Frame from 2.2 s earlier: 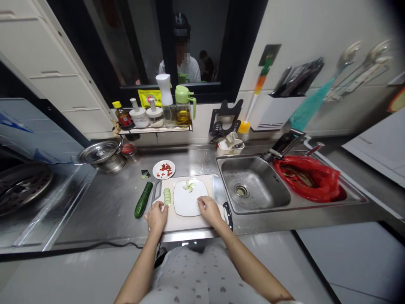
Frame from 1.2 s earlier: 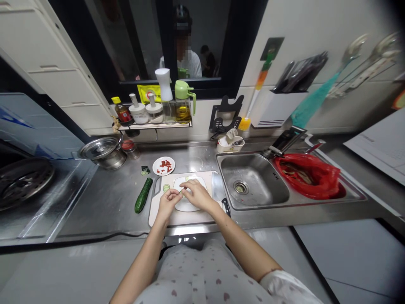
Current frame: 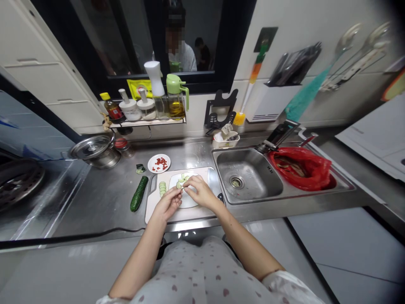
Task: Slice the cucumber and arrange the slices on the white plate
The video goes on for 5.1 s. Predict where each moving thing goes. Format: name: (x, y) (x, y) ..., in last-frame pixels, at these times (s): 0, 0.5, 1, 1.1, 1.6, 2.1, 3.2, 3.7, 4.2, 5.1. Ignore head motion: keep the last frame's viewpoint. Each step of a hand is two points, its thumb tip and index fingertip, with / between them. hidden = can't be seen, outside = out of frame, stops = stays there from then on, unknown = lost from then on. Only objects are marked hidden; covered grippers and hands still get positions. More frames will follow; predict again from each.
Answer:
thin cucumber slice: (180, 185) (179, 183) (179, 183) (179, 182) (181, 182) (186, 188) (194, 188) (195, 189) (195, 187) (195, 186)
left hand: (182, 189)/(179, 189) (181, 187)/(180, 185) (181, 187)/(178, 183) (182, 187)/(178, 182) (183, 187)/(180, 182) (186, 189)/(183, 184) (194, 191)/(192, 187) (193, 191)/(195, 189) (193, 188)/(194, 185) (193, 186)/(193, 185)
right hand: (185, 188)/(183, 188) (184, 188)/(182, 189) (183, 187)/(182, 189) (183, 187)/(182, 189) (185, 186)/(184, 190) (188, 188)/(188, 191) (198, 191)/(198, 192) (199, 195)/(198, 196) (198, 192)/(198, 193) (198, 192)/(198, 191)

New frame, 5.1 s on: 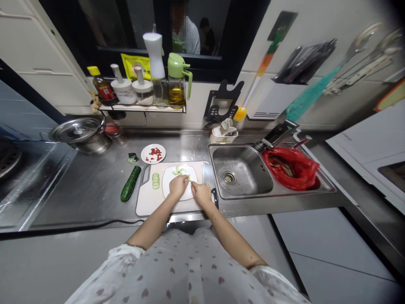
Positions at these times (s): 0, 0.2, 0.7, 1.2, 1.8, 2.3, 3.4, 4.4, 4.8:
thin cucumber slice: hidden hidden hidden hidden hidden hidden (156, 184) (168, 178) (174, 178)
left hand: (188, 179)/(188, 178) (188, 180)/(188, 178) (188, 180)/(188, 178) (187, 180)/(188, 178) (187, 183)/(189, 181) (187, 183)/(189, 179) (155, 187)/(151, 187) (167, 178)/(163, 177) (168, 175)/(166, 174)
right hand: (193, 186)/(192, 185) (193, 185)/(192, 184) (192, 185)/(192, 184) (195, 185)/(194, 182) (193, 186)/(192, 184) (193, 185)/(193, 183) (191, 195)/(189, 193) (178, 177)/(176, 172) (176, 174)/(175, 176)

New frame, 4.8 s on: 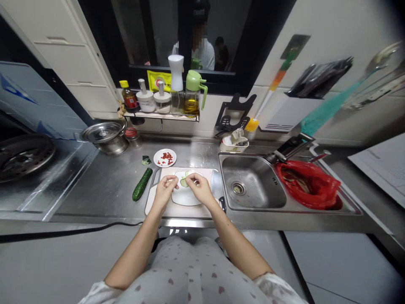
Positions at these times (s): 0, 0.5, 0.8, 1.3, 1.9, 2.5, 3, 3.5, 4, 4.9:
thin cucumber slice: (184, 182) (183, 180) (182, 178) (182, 178) (184, 178) (185, 178) (189, 178) (195, 183) (197, 185) (201, 185)
left hand: (179, 178)/(177, 178) (183, 179)/(180, 173) (184, 181)/(179, 171) (185, 181)/(178, 168) (186, 182)/(181, 169) (186, 181)/(182, 173) (186, 181)/(181, 178) (193, 187)/(191, 184) (193, 189)/(194, 187) (194, 191)/(199, 187)
right hand: (187, 178)/(186, 181) (186, 181)/(184, 181) (186, 182)/(185, 184) (186, 181)/(187, 184) (187, 182)/(187, 185) (187, 180)/(188, 182) (194, 177)/(194, 178) (201, 182)/(200, 183) (202, 183)/(201, 184) (206, 184)/(207, 184)

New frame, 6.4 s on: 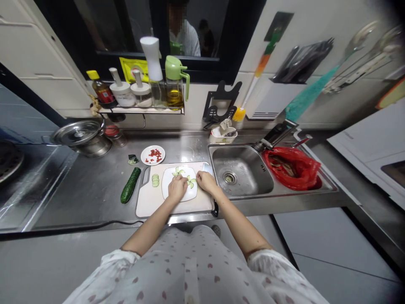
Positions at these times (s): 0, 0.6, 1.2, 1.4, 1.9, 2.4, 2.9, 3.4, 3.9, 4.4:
left hand: (185, 182)/(188, 180) (186, 185)/(190, 184) (185, 186)/(189, 182) (185, 186)/(190, 181) (181, 182)/(182, 176) (181, 181)/(181, 177) (161, 184)/(161, 182) (153, 183)/(151, 181) stops
right hand: (198, 178)/(197, 178) (198, 179)/(197, 179) (194, 187)/(193, 187) (194, 187)/(193, 187) (193, 190)/(192, 188) (188, 181)/(186, 179) (182, 176)/(179, 175) (182, 177)/(180, 176) (190, 196)/(187, 193) (191, 195)/(188, 192)

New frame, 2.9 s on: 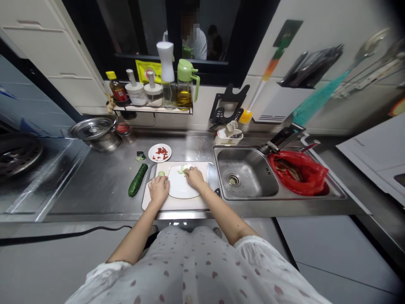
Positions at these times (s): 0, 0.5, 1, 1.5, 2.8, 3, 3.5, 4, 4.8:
thin cucumber slice: hidden hidden (162, 178) (162, 178) (162, 178) (162, 178) (162, 179) (171, 180) (183, 182)
left hand: (167, 181)/(167, 179) (159, 179)/(157, 178) (161, 179)/(157, 178) (161, 180)/(158, 179) (161, 180)/(158, 178) (161, 181)/(158, 179) (161, 180)/(161, 179) (171, 177)/(170, 176) (180, 177)/(176, 172)
right hand: (188, 174)/(185, 173) (187, 175)/(186, 174) (195, 193)/(192, 190) (196, 193)/(193, 190) (196, 191)/(193, 189) (201, 191)/(197, 190) (200, 192)/(197, 191) (191, 182)/(188, 181) (186, 178)/(184, 181)

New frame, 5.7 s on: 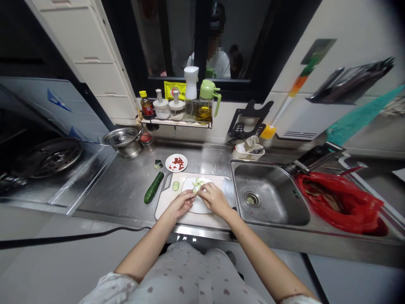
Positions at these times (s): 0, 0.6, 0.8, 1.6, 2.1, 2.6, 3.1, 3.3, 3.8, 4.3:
thin cucumber slice: (196, 190) (194, 187) (195, 187) (198, 198) (198, 201) (197, 200) (196, 205) stops
left hand: (195, 194)/(192, 192) (195, 192)/(189, 188) (196, 192)/(190, 188) (199, 198)/(194, 193) (198, 200)/(196, 194) (194, 201)/(197, 195) (192, 200)/(195, 198) stops
right hand: (201, 194)/(196, 194) (197, 192)/(196, 192) (197, 192)/(196, 193) (200, 197)/(199, 200) (200, 199)/(199, 203) (199, 201)/(200, 206) (199, 201)/(198, 202) (199, 204)/(196, 203) (198, 205)/(196, 206) (198, 206)/(196, 207)

